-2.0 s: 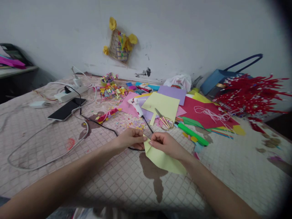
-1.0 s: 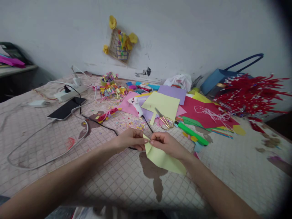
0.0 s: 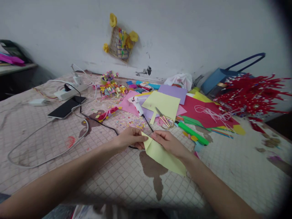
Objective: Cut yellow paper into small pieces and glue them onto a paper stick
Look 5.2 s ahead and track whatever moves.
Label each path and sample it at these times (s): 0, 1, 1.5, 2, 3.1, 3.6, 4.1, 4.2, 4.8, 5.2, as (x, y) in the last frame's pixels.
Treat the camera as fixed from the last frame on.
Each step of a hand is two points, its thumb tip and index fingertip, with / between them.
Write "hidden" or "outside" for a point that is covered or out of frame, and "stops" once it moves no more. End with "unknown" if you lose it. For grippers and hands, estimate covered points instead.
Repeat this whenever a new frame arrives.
pale yellow paper strip: (164, 156) (164, 159) (164, 160) (164, 161) (164, 163) (165, 164) stops
left hand: (150, 139)/(146, 142) (149, 136)/(145, 140) (149, 137)/(144, 141) (148, 136)/(144, 140) (147, 133)/(146, 139) (148, 139)/(144, 142) (147, 136)/(144, 141) (147, 135)/(144, 141) (148, 138)/(144, 141) (147, 131)/(146, 143)
right hand: (152, 135)/(153, 143) (150, 140)/(153, 145) (148, 141)/(152, 146) stops

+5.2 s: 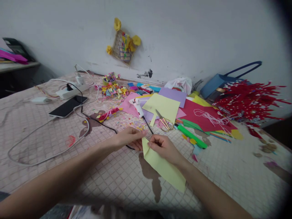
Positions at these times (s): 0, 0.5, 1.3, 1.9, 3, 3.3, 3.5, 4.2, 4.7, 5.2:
pale yellow paper strip: (164, 167) (164, 167) (161, 168) (161, 174) (160, 178) (160, 178) (159, 176) (159, 177) (158, 171) (159, 169)
left hand: (148, 132)/(146, 144) (150, 144)/(145, 150) (149, 149)/(145, 153) (148, 140)/(142, 143) (145, 128)/(145, 142) (148, 138)/(142, 142) (148, 137)/(143, 142) (148, 137)/(142, 145) (148, 145)/(142, 147) (148, 146)/(146, 147)

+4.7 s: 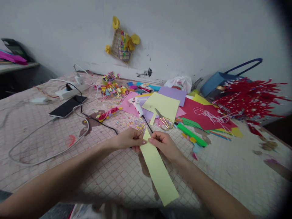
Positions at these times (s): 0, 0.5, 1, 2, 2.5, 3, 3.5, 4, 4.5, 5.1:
pale yellow paper strip: (158, 170) (159, 167) (159, 145) (152, 130) (139, 115) (138, 114) (143, 118) stops
gold-handled scissors: (162, 119) (162, 119) (162, 119) (172, 114) (150, 134) (150, 137) stops
left hand: (148, 143)/(142, 146) (147, 145)/(145, 146) (144, 134)/(140, 133) (142, 130)/(138, 130) (133, 116)/(130, 117) (133, 115)/(130, 117) (137, 121)/(135, 122) stops
right hand: (149, 139)/(152, 144) (149, 138)/(152, 142) (158, 133)/(154, 136) (168, 115)/(167, 117) (149, 137)/(149, 148) (149, 137)/(150, 150) stops

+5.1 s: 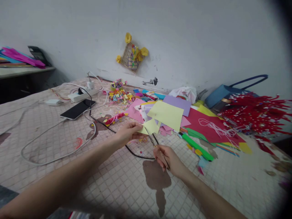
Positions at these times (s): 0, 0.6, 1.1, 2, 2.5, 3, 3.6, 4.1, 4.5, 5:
pale yellow paper strip: (150, 127) (152, 129) (154, 131) (160, 129) stops
gold-handled scissors: (156, 147) (156, 147) (156, 147) (175, 135) (162, 137) (168, 136) (164, 138) (162, 140) (157, 145) (156, 147)
small folded yellow paper triangle: hidden hidden hidden (148, 138) (150, 149) (153, 146) (150, 146) (148, 140) (146, 135) (145, 135)
left hand: (143, 127)/(143, 128) (146, 131)/(145, 133) (147, 133)/(145, 134) (150, 136)/(145, 139) (154, 148)/(150, 142) (153, 141)/(149, 143) (153, 142)/(148, 143) (151, 137)/(147, 139) (148, 132)/(143, 134) (147, 132)/(143, 133)
right hand: (153, 148)/(156, 159) (155, 146)/(154, 158) (155, 146)/(155, 158) (174, 130)/(167, 137) (154, 145)/(155, 143) (157, 143)/(160, 140) (155, 145)/(156, 142) (156, 142)/(156, 147) (156, 145)/(155, 156) (154, 147)/(154, 157)

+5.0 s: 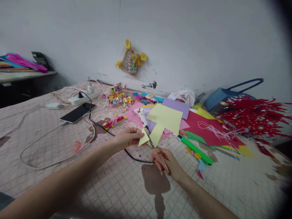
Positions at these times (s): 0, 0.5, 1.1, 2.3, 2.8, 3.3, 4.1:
gold-handled scissors: (155, 150) (155, 152) (155, 151) (155, 150) (155, 151) (158, 145) (158, 146)
small folded yellow paper triangle: (144, 138) (144, 139) (144, 139) (145, 141) (145, 141) (145, 142) (150, 143)
left hand: (145, 135)/(141, 136) (145, 136)/(142, 138) (146, 136)/(142, 137) (147, 138)/(144, 140) (147, 138)/(144, 140) (147, 138)/(143, 140) (151, 144)/(146, 146)
right hand: (153, 150)/(153, 161) (152, 150)/(153, 161) (152, 150)/(153, 161) (152, 150)/(154, 162) (151, 152)/(154, 162) (156, 145)/(154, 155) (151, 151)/(155, 156)

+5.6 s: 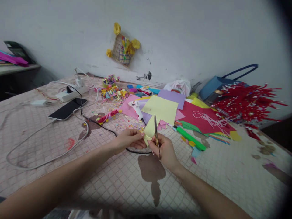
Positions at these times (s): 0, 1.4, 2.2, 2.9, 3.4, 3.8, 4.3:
small folded yellow paper triangle: (147, 139) (146, 139) (147, 138) (146, 140) (146, 142) (146, 144) (146, 148)
left hand: (145, 134)/(145, 140) (144, 144)/(147, 135) (147, 138)/(142, 139) (148, 140)/(144, 133) (149, 142)/(145, 135) (149, 144)/(145, 136) (149, 147)/(147, 140)
right hand: (149, 141)/(152, 144) (152, 137)/(156, 144) (150, 139)/(153, 144) (150, 139)/(150, 143) (152, 136)/(154, 145) (151, 136)/(155, 147) (148, 146)/(151, 148)

